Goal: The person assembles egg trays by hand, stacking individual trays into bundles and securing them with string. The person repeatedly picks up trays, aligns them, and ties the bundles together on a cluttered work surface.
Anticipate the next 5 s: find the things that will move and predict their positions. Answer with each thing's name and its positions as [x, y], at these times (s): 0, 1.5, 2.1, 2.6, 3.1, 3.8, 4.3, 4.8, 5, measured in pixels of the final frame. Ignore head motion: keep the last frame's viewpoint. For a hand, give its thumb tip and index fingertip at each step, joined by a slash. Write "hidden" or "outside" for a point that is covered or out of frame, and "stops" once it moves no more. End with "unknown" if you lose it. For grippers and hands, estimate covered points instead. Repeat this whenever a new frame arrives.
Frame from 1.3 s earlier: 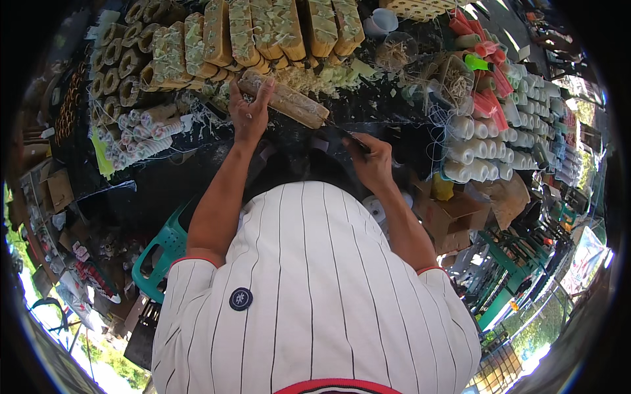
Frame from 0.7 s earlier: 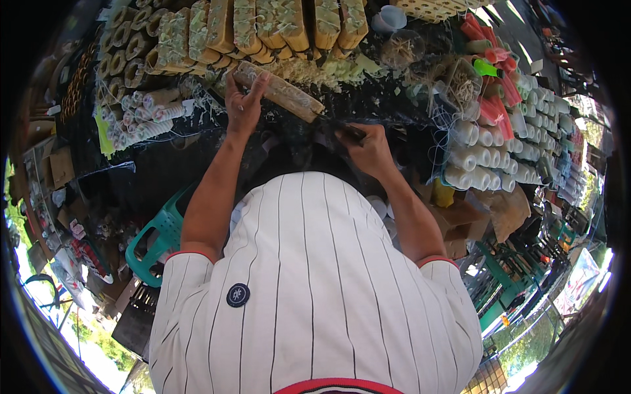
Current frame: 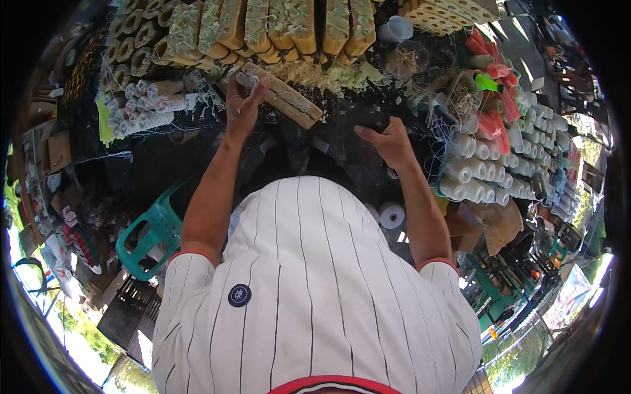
grooved tan candle mold half: [277, 100] [275, 102] [276, 109] [279, 107] [282, 114] [230, 137] [208, 129] [285, 110] [287, 107]
grooved tan candle mold half: [283, 91] [277, 89] [271, 92] [266, 86] [277, 81] [296, 84] [336, 11] [339, 3] [319, 3]
pair of light green candles: hidden hidden hidden hidden [294, 109] [248, 140] [224, 143] [290, 126] [292, 121]
pair of light green candles: hidden hidden hidden hidden [263, 77] [287, 79] outside outside outside
left hand: [265, 78]/[253, 69] [283, 96]/[244, 77] [287, 105]/[242, 86] [268, 96]/[245, 92] [261, 103]/[243, 97] [213, 156]/[208, 139] [174, 162]/[177, 146] [254, 104]/[256, 105] [264, 99]/[267, 99]
right hand: [357, 123]/[358, 121] [296, 103]/[303, 95] [291, 108]/[304, 100] [280, 97]/[302, 92] [293, 79]/[308, 73] [333, 91]/[340, 80] [386, 15]/[384, 7] [378, 9]/[401, 11] [317, 79]/[329, 72]

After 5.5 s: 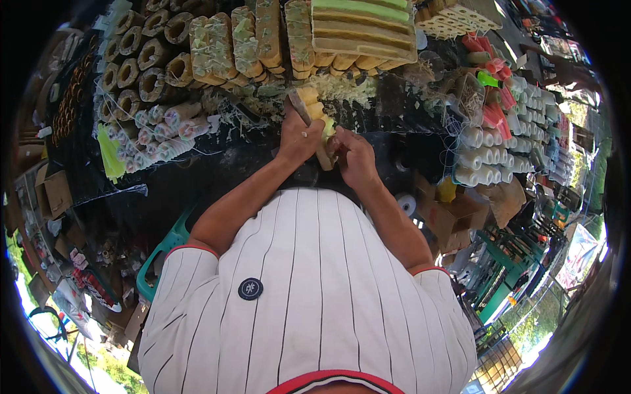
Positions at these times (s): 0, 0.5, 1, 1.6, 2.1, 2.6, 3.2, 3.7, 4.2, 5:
grooved tan candle mold half: [312, 120] [304, 115] [307, 111] [308, 112] [310, 110] [313, 115] [298, 126] [314, 118] [316, 114] [312, 119]
pair of light green candles: [327, 127] [328, 129] [327, 128] [326, 126] [329, 127] [330, 136] [395, 116] [374, 106] [350, 111] [392, 112]
left hand: [318, 117]/[300, 99] [318, 115]/[307, 98] [308, 95]/[307, 91] [315, 105]/[310, 99] [323, 115]/[311, 103] [319, 127]/[308, 104] [284, 135]/[282, 116] [293, 123]/[287, 122] [318, 91]/[329, 102] [381, 137]/[377, 119]
right hand: [333, 129]/[331, 139] [325, 142]/[333, 134] [322, 126]/[324, 126] [322, 132]/[329, 123] [328, 139]/[326, 143] [341, 132]/[334, 139] [424, 104]/[417, 110] [430, 86]/[428, 82] [394, 73]/[390, 68] [400, 82]/[401, 86]

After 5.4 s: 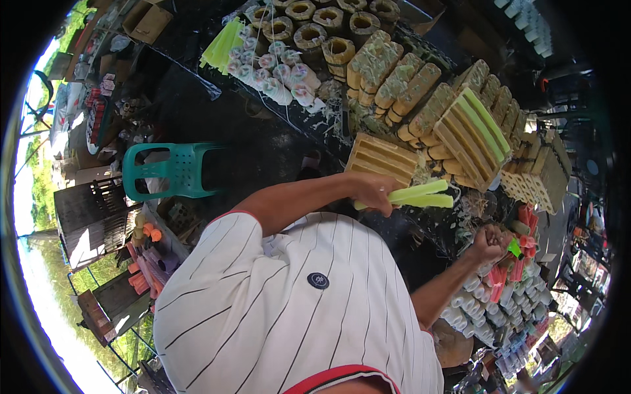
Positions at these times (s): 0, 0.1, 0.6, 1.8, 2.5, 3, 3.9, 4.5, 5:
grooved tan candle mold half: [381, 165] [381, 165] [381, 165] [381, 165] [374, 171] [355, 150] [355, 143] [357, 136] [357, 136]
grooved tan candle mold half: [472, 138] [472, 138] [472, 138] [472, 139] [473, 138] [477, 190] [422, 188] [414, 189] [416, 184]
pair of light green candles: [412, 196] [374, 129] [230, 43] hidden hidden hidden hidden hidden hidden
pair of light green candles: [485, 124] [485, 124] [485, 124] [483, 126] [487, 122] [481, 170] [421, 174] [417, 184] [414, 192]
left hand: [391, 216]/[393, 204] [352, 166]/[351, 145] [237, 48]/[222, 48] [462, 134]/[464, 109] [357, 176]/[352, 176] [332, 138]/[328, 138] [330, 146]/[327, 140] [400, 188]/[419, 171] [392, 186]/[404, 173]
right hand: [510, 234]/[500, 241] [510, 231]/[501, 239] [439, 198]/[437, 204] [506, 154]/[501, 161] [503, 153]/[517, 164] [503, 221]/[524, 229] [433, 192]/[442, 185] [425, 203]/[420, 178] [433, 192]/[431, 177]

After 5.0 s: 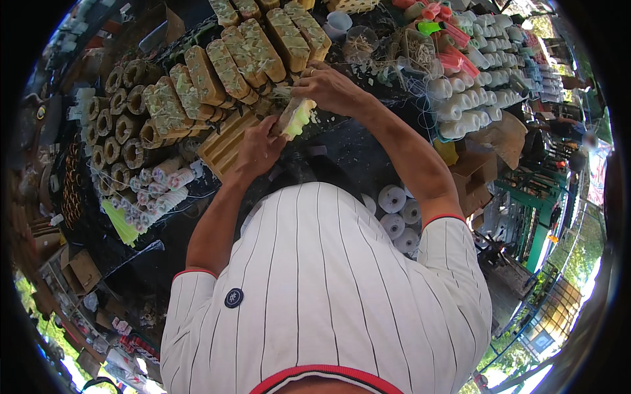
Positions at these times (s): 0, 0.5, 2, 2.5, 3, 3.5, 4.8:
grooved tan candle mold half: [295, 111] [305, 103] [284, 114] [284, 107] [284, 107] [279, 128] [298, 134]
pair of light green candles: [300, 118] hidden [305, 124] [306, 118] [311, 121] [298, 147] [313, 149]
left hand: [285, 138]/[280, 119] [299, 124]/[294, 108] [286, 113]/[287, 115] [274, 102]/[288, 98] [294, 105]/[296, 104] [281, 130]/[273, 126] [285, 152]/[284, 143]
right hand: [312, 95]/[295, 93] [311, 108]/[304, 103] [301, 138]/[313, 135] [293, 127]/[308, 123] [300, 114]/[306, 118] [295, 114]/[312, 114] [312, 118]/[319, 116]

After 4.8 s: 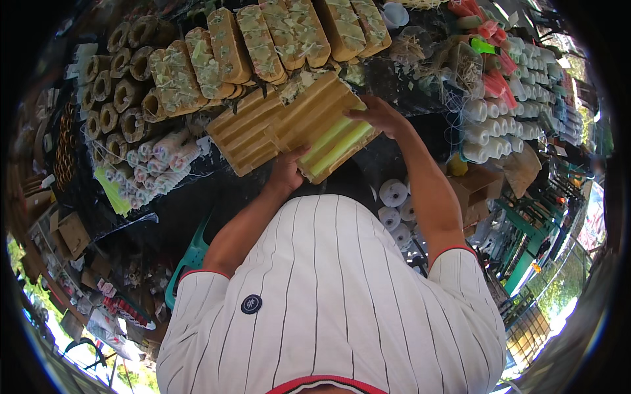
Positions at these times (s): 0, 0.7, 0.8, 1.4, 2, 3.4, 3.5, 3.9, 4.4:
grooved tan candle mold half: [323, 126] [346, 101] [347, 101] [354, 91] [360, 96] [349, 98] [345, 96] [343, 92] [336, 97]
pair of light green candles: [337, 146] [356, 107] [355, 103] [364, 87] [370, 88] [355, 89] [354, 89] [357, 88] [344, 91]
left hand: [307, 144]/[305, 132] [346, 135]/[343, 102] [345, 132]/[341, 99] [351, 137]/[347, 98] [358, 119]/[354, 78] [348, 120]/[341, 72] [345, 120]/[339, 74] [347, 117]/[343, 84] [343, 117]/[338, 79]
right hand: [345, 114]/[350, 110] [364, 108]/[358, 90] [365, 104]/[365, 81] [349, 105]/[348, 122] [356, 93]/[362, 78] [357, 80]/[353, 70] [360, 78]/[352, 68] [345, 94]/[351, 71] [349, 95]/[345, 69]

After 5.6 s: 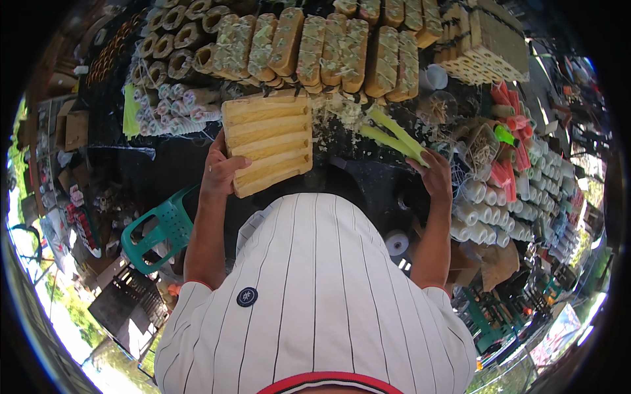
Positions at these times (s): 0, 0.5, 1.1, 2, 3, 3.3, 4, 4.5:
grooved tan candle mold half: [268, 144] [185, 185] [146, 205] [152, 174] [397, 153] [411, 138] [313, 130] [359, 133]
pair of light green candles: [394, 137] [247, 93] [127, 115] hidden hidden hidden hidden hidden
left hand: [246, 162]/[246, 122] [177, 210]/[168, 177] [147, 224]/[140, 208] [144, 205]/[139, 173] [355, 159]/[358, 115] [386, 144]/[394, 120] [296, 156]/[289, 139] [339, 151]/[340, 131]
right hand: [425, 151]/[418, 145] [278, 115]/[265, 104] [117, 109]/[125, 102] [181, 129]/[183, 123] [399, 157]/[408, 138] [427, 145]/[437, 122] [390, 142]/[407, 134] [399, 135]/[409, 132]

